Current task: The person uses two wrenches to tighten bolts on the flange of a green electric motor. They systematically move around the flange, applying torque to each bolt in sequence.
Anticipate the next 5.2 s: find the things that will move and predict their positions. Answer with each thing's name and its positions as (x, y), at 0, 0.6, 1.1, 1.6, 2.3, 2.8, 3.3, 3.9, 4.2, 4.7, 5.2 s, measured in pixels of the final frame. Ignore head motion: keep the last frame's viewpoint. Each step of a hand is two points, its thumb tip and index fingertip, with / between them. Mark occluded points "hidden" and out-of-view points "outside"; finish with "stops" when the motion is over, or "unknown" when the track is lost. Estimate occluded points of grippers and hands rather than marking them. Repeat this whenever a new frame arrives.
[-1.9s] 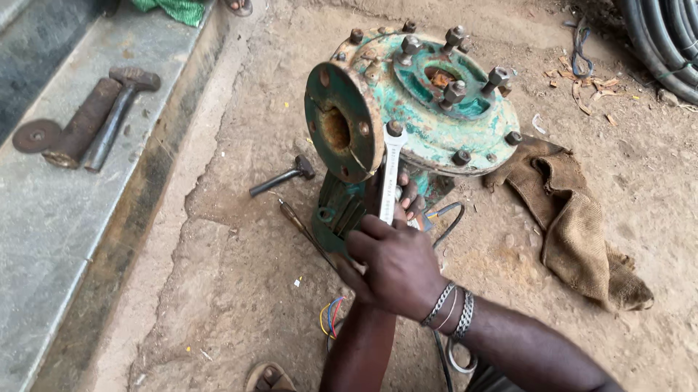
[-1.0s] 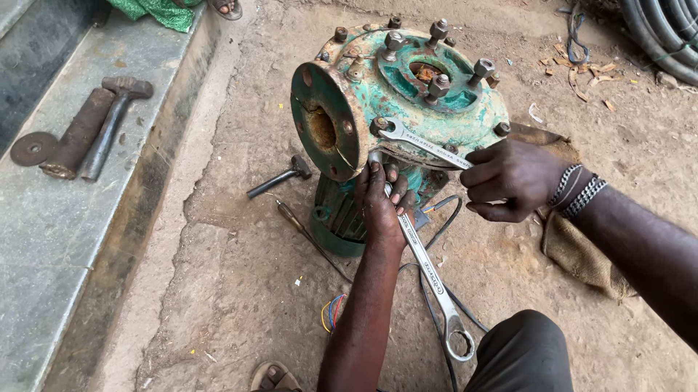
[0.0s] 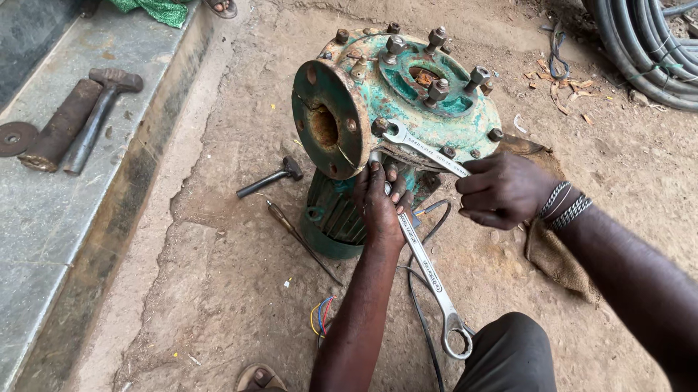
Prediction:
silver open-end wrench: (444, 161) (436, 147) (387, 185) (411, 196) (485, 201) (456, 195) (452, 192) (448, 193) (462, 192) (428, 205) (440, 165)
long silver ring wrench: (421, 256) (422, 253) (430, 274) (425, 266) (427, 292) (395, 289) (371, 274) (392, 271) (386, 277) (434, 314) (427, 282)
dark rusty hex nut: (447, 151) (447, 151) (447, 151) (447, 151) (447, 151) (447, 151) (447, 151) (431, 152) (426, 152) (446, 153) (457, 158)
left hand: (374, 163)/(380, 160) (375, 163)/(381, 159) (383, 177)/(380, 162) (381, 167)/(389, 168) (406, 205)/(402, 184) (388, 198)/(392, 180) (367, 187)/(369, 168) (380, 182)/(383, 171) (386, 189)/(391, 172) (417, 198)/(435, 195) (393, 188)/(395, 196)
right hand: (462, 216)/(480, 206) (472, 193)/(471, 184) (346, 246)/(356, 239) (383, 260)/(395, 257) (473, 252)/(485, 261) (435, 247)/(454, 252) (470, 254)/(487, 247) (459, 262)/(474, 249) (480, 248)/(489, 242) (391, 252)/(389, 226) (358, 205)/(361, 193)

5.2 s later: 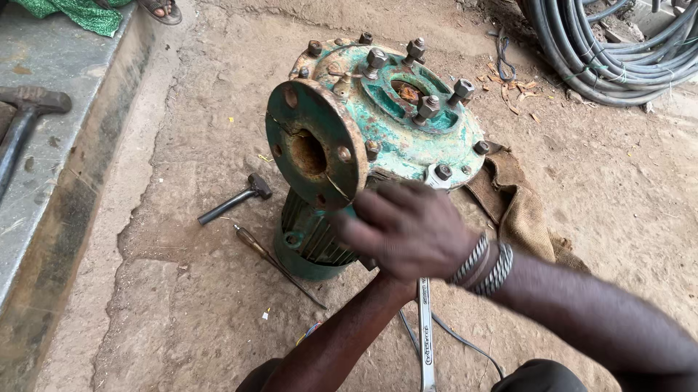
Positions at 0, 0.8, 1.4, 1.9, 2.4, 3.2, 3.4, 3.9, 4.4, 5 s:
silver open-end wrench: (430, 183) (503, 177) (467, 186) (484, 248) (468, 164) (467, 148) (465, 144) (440, 252) (474, 178) (494, 252)
long silver ring wrench: (424, 305) (404, 307) (399, 306) (398, 303) (402, 308) (403, 311) (404, 308) (400, 314) (404, 301) (404, 305)
dark rusty hex nut: (443, 172) (417, 169) (409, 168) (412, 173) (411, 170) (409, 167) (410, 167) (408, 173) (414, 170) (414, 172)
left hand: (378, 207)/(381, 216) (402, 207)/(411, 192) (395, 204)/(403, 188) (398, 205)/(409, 193) (395, 207)/(404, 192) (396, 207)/(408, 191) (398, 206)/(412, 191) (396, 208)/(401, 196) (399, 207)/(407, 193) (400, 209)/(408, 195)
right hand: (346, 231)/(348, 218) (543, 171)/(526, 174) (508, 180)/(488, 183) (496, 281)/(496, 272) (493, 151)/(490, 145) (487, 132)/(479, 133) (484, 129)/(478, 129) (432, 286)/(445, 279) (499, 170)/(495, 168) (514, 254)/(519, 250)

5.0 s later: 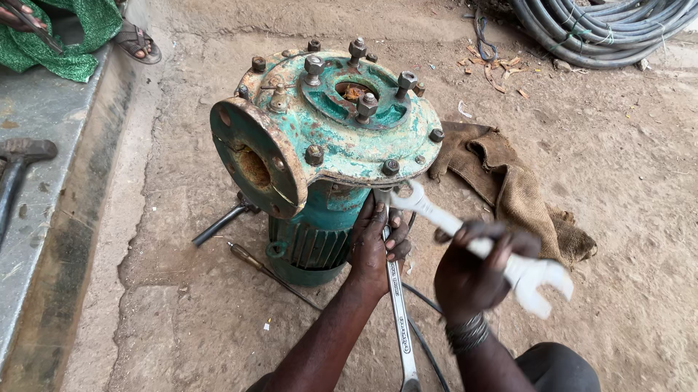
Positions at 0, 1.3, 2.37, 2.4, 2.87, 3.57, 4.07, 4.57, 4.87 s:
silver open-end wrench: (469, 236) (448, 202) (399, 238) (404, 245) (480, 156) (493, 228) (419, 262) (427, 209) (456, 232)
long silver ring wrench: (397, 299) (397, 296) (384, 307) (386, 305) (392, 300) (393, 299) (394, 305) (382, 299) (370, 298)
dark rusty hex nut: (390, 167) (387, 169) (387, 170) (385, 170) (388, 170) (388, 170) (388, 170) (374, 169) (363, 169)
left hand: (382, 205)/(389, 190) (379, 203)/(385, 186) (373, 211)/(380, 198) (374, 209)/(382, 196) (380, 207)/(385, 192) (382, 207)/(387, 202) (374, 208)/(379, 204) (367, 208)/(369, 194) (357, 206)/(360, 189)
right hand: (488, 236)/(494, 231) (483, 197)/(466, 199) (396, 276)/(405, 268) (397, 286)/(404, 278) (507, 137)/(495, 140) (535, 226)/(511, 227) (461, 260)/(442, 255) (438, 191)/(415, 202) (473, 220)/(463, 219)

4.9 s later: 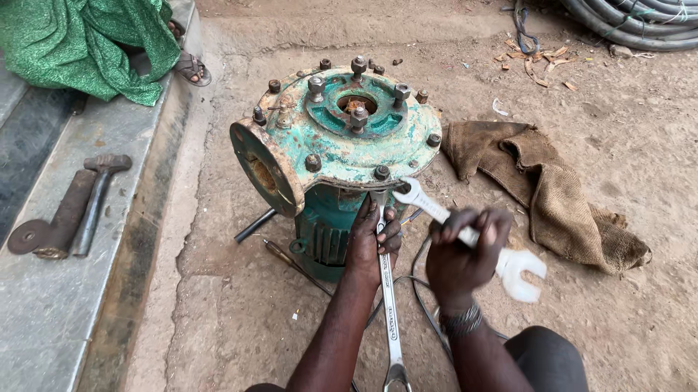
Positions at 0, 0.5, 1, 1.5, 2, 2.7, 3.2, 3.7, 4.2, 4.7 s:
silver open-end wrench: (464, 232) (396, 228) (423, 237) (446, 186) (456, 194) (452, 184) (449, 223) (392, 234) (492, 231) (492, 179)
long silver ring wrench: (387, 294) (378, 294) (392, 288) (397, 287) (393, 291) (395, 292) (393, 290) (396, 315) (457, 296) (456, 307)
dark rusty hex nut: (382, 172) (377, 171) (381, 173) (383, 171) (379, 175) (379, 175) (379, 175) (383, 175) (414, 173) (431, 176)
left hand: (375, 206)/(379, 190) (371, 208)/(373, 197) (375, 205)/(381, 194) (378, 204)/(379, 192) (376, 208)/(378, 195) (375, 209)/(378, 198) (373, 205)/(376, 193) (376, 205)/(379, 193) (407, 204)/(410, 189) (413, 207)/(420, 195)
right hand: (480, 220)/(472, 219) (386, 231)/(404, 224) (426, 242)/(443, 232) (463, 175)/(463, 173) (480, 185)/(471, 185) (485, 170)/(471, 172) (469, 221)/(461, 216) (387, 253)/(406, 238) (544, 224)/(519, 221) (527, 161)/(512, 154)

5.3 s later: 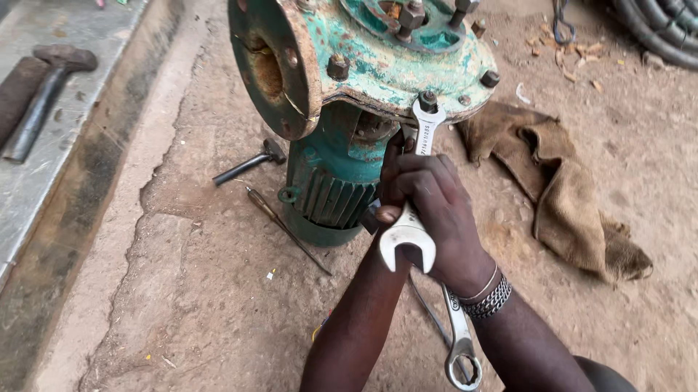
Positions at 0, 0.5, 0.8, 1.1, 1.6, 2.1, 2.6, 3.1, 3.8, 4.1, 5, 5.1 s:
silver open-end wrench: (418, 176) (515, 122) (414, 162) (548, 147) (488, 159) (561, 154) (456, 152) (529, 126) (535, 166) (495, 128) (495, 131) (449, 160)
long silver ring wrench: (443, 278) (447, 241) (450, 266) (458, 239) (463, 242) (453, 248) (448, 248) (444, 246) (434, 250) (439, 251) (433, 251) (425, 256)
dark rusty hex nut: (428, 101) (426, 92) (440, 91) (438, 94) (443, 93) (428, 95) stops
left hand: (396, 137)/(393, 150) (411, 133)/(416, 122) (419, 135)/(425, 120) (423, 137)/(428, 122) (420, 134)/(431, 123) (410, 137)/(417, 121) (409, 141)/(418, 130) (406, 135)/(410, 121) (401, 139)/(408, 124) (402, 139)/(408, 125) (401, 135)/(411, 117) (402, 151)/(406, 133)
right hand: (385, 213)/(412, 202) (541, 104)/(525, 117) (379, 203)/(402, 193) (629, 119)/(579, 156) (526, 158)/(502, 157) (637, 163)/(581, 191) (446, 155)/(441, 150) (595, 106)/(551, 148) (611, 175)/(553, 194) (556, 113)/(518, 148) (549, 116)/(506, 150) (448, 176)/(447, 179)

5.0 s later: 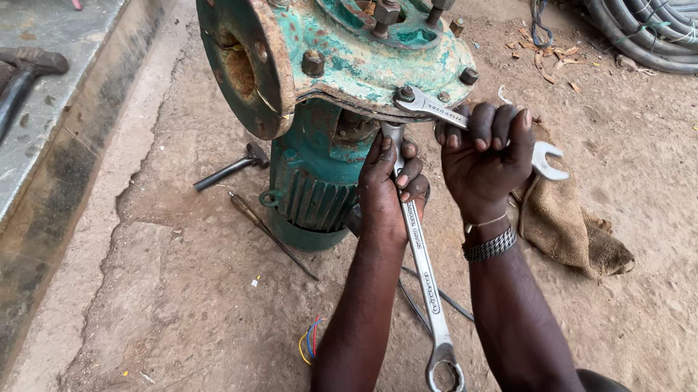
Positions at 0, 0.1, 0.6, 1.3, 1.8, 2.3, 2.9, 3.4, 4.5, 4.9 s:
silver open-end wrench: (478, 130) (432, 159) (494, 134) (437, 162) (485, 119) (477, 140) (453, 170) (455, 162) (402, 176) (374, 202)
long silver ring wrench: (420, 253) (413, 258) (411, 255) (398, 256) (421, 256) (383, 258) (417, 253) (418, 252) (428, 281) (389, 232)
left hand: (385, 136)/(394, 117) (387, 152)/(390, 134) (381, 143)/(390, 131) (373, 141)/(382, 130) (385, 139)/(397, 129) (371, 142)/(385, 132) (390, 137)/(398, 115) (397, 139)/(399, 114) (400, 131)/(413, 123) (366, 145)/(387, 141)
right hand: (529, 113)/(489, 149) (431, 175)/(431, 179) (567, 112)/(518, 153) (470, 193)/(449, 199) (532, 92)/(499, 132) (513, 111)/(475, 139) (438, 120)/(417, 123) (466, 236)/(454, 171) (346, 258)/(386, 251) (350, 342)/(371, 325)

